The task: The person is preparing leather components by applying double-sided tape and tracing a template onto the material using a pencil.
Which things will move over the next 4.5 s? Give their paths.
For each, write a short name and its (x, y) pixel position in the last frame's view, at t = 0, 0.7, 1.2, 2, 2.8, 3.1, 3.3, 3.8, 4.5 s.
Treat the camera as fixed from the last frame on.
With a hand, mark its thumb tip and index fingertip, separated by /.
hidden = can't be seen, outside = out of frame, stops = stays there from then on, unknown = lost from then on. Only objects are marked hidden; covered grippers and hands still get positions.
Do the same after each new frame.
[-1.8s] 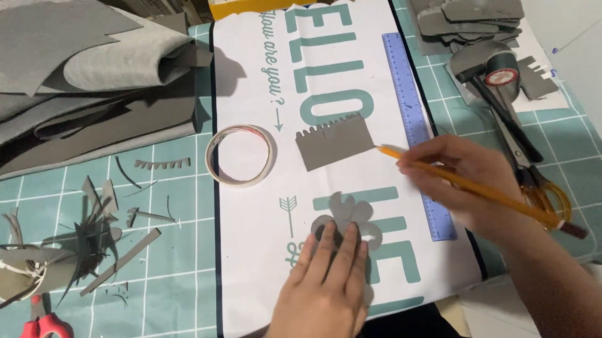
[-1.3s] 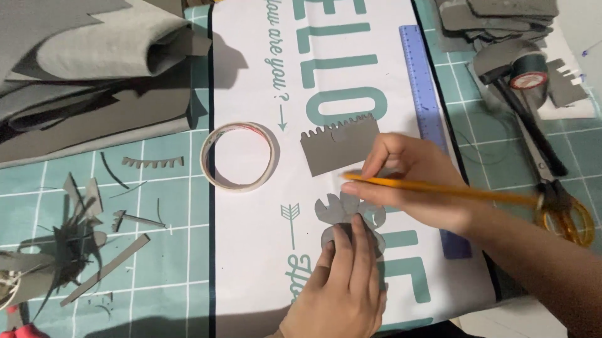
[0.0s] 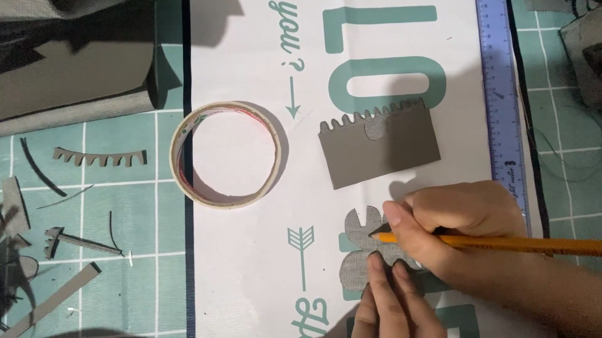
yellow pencil: (499, 244) (484, 242) (474, 249) (479, 250) (472, 250) (472, 251) (472, 251) (501, 194) (476, 247)
right hand: (392, 206)/(458, 239) (389, 206)/(452, 233) (393, 205)/(448, 242) (393, 209)/(452, 239) (383, 214)/(444, 239) (382, 217)/(443, 240) (385, 218)/(445, 241) (430, 193)/(460, 217) (387, 202)/(419, 220)

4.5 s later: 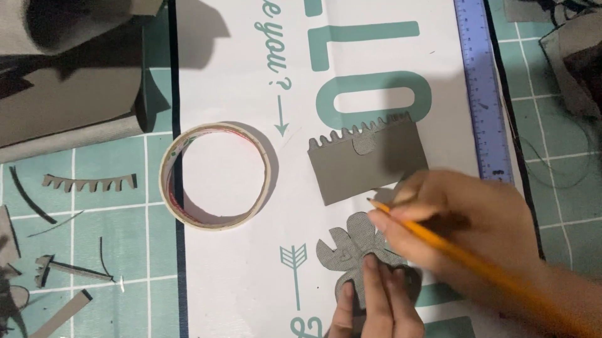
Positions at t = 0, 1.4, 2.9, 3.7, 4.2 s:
yellow pencil: (466, 263) (477, 241) (475, 238) (471, 243) (501, 198)
left hand: (402, 282)/(397, 277) (415, 274)/(394, 268) (419, 273)/(394, 268) (409, 276)/(395, 267) (409, 277)/(394, 270)
right hand: (377, 219)/(408, 237) (379, 198)/(432, 235) (378, 197)/(434, 234) (373, 205)/(431, 240) (409, 185)/(461, 215)

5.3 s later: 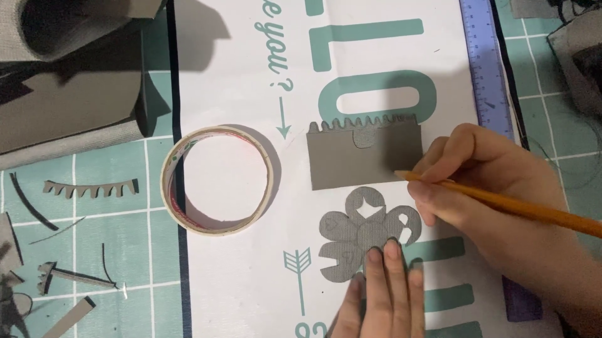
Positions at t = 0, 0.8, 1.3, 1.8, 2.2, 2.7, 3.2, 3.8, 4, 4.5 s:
yellow pencil: (508, 205) (496, 221) (489, 228) (494, 237) (494, 238) (489, 240) (490, 233) (487, 240) (488, 238) (591, 165)
gray flower-shaped leather cutout: (371, 235) (375, 236) (387, 251) (385, 252) (383, 252) (385, 253) (386, 252) stops
left hand: (409, 291)/(415, 265) (409, 272)/(401, 248) (410, 280)/(399, 269) (420, 288)/(397, 255) (412, 289)/(397, 257) (412, 286)/(396, 259) (409, 286)/(397, 260) (416, 294)/(398, 258) (418, 296)/(396, 256) (442, 315)/outside
right hand: (412, 189)/(441, 192) (405, 209)/(426, 208) (395, 205)/(438, 227) (402, 198)/(458, 241) (403, 197)/(454, 233) (408, 196)/(462, 232) (408, 195)/(462, 235) (400, 202)/(451, 237) (403, 204)/(457, 236) (495, 133)/(542, 135)

